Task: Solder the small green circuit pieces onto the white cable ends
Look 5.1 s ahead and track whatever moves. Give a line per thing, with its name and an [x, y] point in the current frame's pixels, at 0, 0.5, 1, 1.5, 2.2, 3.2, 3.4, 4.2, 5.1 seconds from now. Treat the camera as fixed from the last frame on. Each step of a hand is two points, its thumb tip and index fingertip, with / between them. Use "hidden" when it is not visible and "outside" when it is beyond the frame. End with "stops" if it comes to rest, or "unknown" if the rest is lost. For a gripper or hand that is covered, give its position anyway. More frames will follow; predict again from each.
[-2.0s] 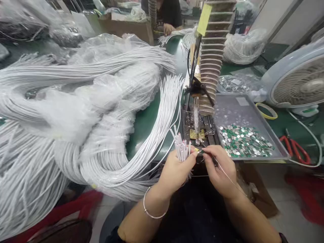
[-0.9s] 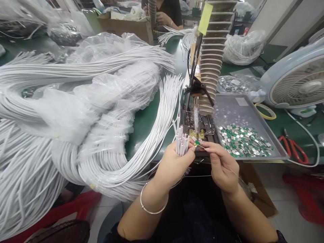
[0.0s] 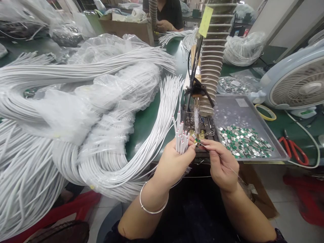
bundle of white cables: [181, 140] [181, 144] [184, 155] [179, 155] [178, 155] [181, 156] [181, 157] [179, 153] [180, 149]
thin solder wire: [223, 164] [222, 167] [219, 173] [253, 172] [260, 165] [222, 168] [222, 168] [223, 177] [222, 171]
small green circuit piece: [197, 140] [196, 143] [201, 158] hidden hidden hidden hidden hidden hidden
small green circuit piece: hidden hidden hidden hidden hidden [199, 156] [199, 156] [197, 151] [199, 147]
left hand: [194, 147]/[196, 149] [193, 149]/[194, 152] [197, 157]/[200, 164] [192, 155]/[192, 159] [193, 155]/[193, 159] [196, 158]/[194, 163] [196, 159]/[194, 165] [193, 154]/[193, 161] [195, 151]/[193, 159]
right hand: [211, 152]/[203, 149] [209, 155]/[202, 152] [210, 162]/[201, 157] [241, 158]/[234, 152] [240, 146]/[235, 145] [204, 157]/[201, 158] [204, 157]/[201, 159] [213, 163]/[210, 152] [210, 160]/[204, 155]

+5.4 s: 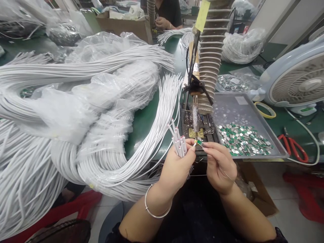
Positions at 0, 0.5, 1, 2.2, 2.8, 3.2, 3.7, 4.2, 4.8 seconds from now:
bundle of white cables: [180, 144] [179, 143] [179, 143] [182, 152] [186, 148] [186, 144] [187, 143] [186, 143] [184, 148]
thin solder wire: [220, 167] [218, 164] [218, 164] [214, 162] [219, 164] [219, 162] [220, 161] [217, 159] [220, 160]
small green circuit piece: [199, 142] [199, 141] [199, 141] [200, 153] [198, 145] [197, 141] [197, 139] [196, 139] [197, 143]
left hand: [194, 147]/[192, 153] [194, 144]/[194, 151] [193, 144]/[193, 151] [197, 156]/[197, 160] [195, 151]/[195, 153] [192, 147]/[192, 150] [192, 146]/[193, 148] [191, 146]/[192, 148] [192, 149]/[194, 152]

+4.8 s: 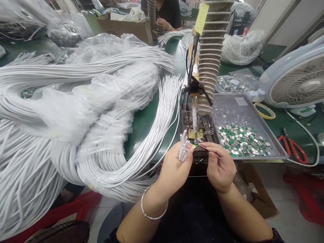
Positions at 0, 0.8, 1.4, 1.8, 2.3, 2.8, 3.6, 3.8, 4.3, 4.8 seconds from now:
bundle of white cables: [184, 148] [180, 143] [179, 142] [178, 142] [180, 149] [176, 154] [171, 158] [172, 159] [172, 160] [186, 167]
thin solder wire: [220, 161] [218, 160] [218, 160] [217, 159] [217, 164] [235, 178] [204, 182] [204, 185] [211, 182] [222, 183]
small green circuit piece: [196, 144] [198, 143] [198, 142] [199, 142] [198, 150] [217, 164] hidden hidden hidden hidden
left hand: [192, 149]/[194, 153] [192, 144]/[195, 150] [192, 143]/[194, 148] [191, 143]/[194, 148] [193, 149]/[196, 157] [190, 153]/[191, 161] [182, 149]/[185, 158] [180, 150]/[186, 154] [184, 155]/[191, 160] [202, 169]/[202, 174]
right hand: [210, 154]/[205, 149] [206, 151]/[201, 148] [206, 149]/[201, 146] [204, 149]/[200, 146] [206, 155]/[199, 152] [224, 170]/[218, 164] [189, 171]/[189, 170] [190, 172]/[187, 170] [200, 174]/[197, 174] [206, 170]/[202, 172]

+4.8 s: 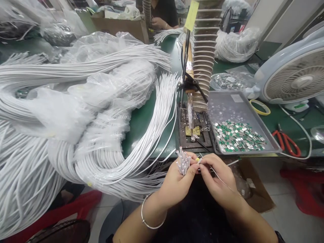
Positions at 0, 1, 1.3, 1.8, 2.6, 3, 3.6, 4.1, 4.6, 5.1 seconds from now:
bundle of white cables: [183, 163] [178, 156] [179, 157] [178, 155] [177, 155] [178, 155] [179, 157] [179, 154] [178, 145] [179, 143]
thin solder wire: [218, 177] [244, 151] [227, 159] [218, 161] [214, 162] [214, 162] [213, 162] [212, 161] [217, 162] [215, 161]
small green circuit piece: hidden hidden [211, 151] [198, 151] [195, 154] [195, 154] [196, 154] [195, 153] [194, 145] [195, 143]
left hand: [198, 164]/[198, 169] [194, 156]/[194, 160] [196, 157]/[194, 161] [193, 154]/[193, 161] [193, 155]/[191, 162] [194, 155]/[192, 163] [196, 158]/[193, 157] [194, 157]/[191, 161] [192, 148]/[191, 150] [193, 147]/[192, 149]
right hand: [202, 165]/[199, 167] [226, 139]/[224, 142] [215, 152]/[211, 153] [202, 155]/[201, 152] [200, 155]/[198, 154] [199, 156]/[197, 155] [199, 157]/[197, 156] [199, 156]/[197, 155] [211, 154]/[208, 142] [205, 153]/[199, 149]

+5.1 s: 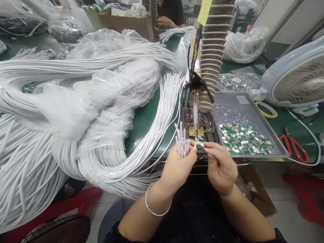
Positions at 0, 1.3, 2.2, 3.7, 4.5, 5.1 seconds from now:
bundle of white cables: [182, 144] [182, 139] [181, 147] [177, 138] stops
thin solder wire: [220, 164] [218, 161] [220, 158] stops
left hand: [197, 148]/[196, 150] [197, 143]/[197, 141] [196, 150]/[195, 155] [192, 141]/[192, 144] stops
right hand: [209, 155]/[204, 151] [205, 149]/[200, 144] [206, 150]/[201, 146] [204, 145]/[199, 142] stops

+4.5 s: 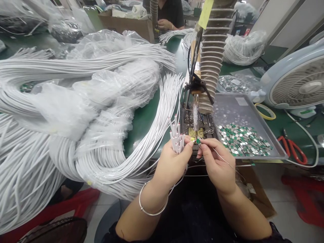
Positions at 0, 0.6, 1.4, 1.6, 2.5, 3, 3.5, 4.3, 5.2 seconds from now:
bundle of white cables: [177, 140] [177, 140] [177, 140] [175, 141] [182, 147] [182, 142] [182, 139] stops
left hand: [191, 143]/[192, 147] [191, 144]/[191, 146] [192, 143]/[191, 146] [191, 144]/[190, 148] [195, 151]/[195, 154] [194, 146]/[195, 151] [194, 144]/[194, 147] stops
right hand: [203, 147]/[199, 143] [202, 148]/[199, 145] [203, 148]/[199, 144] [201, 150]/[197, 144] [209, 150]/[209, 137] [208, 151]/[203, 147] [206, 148]/[200, 145] stops

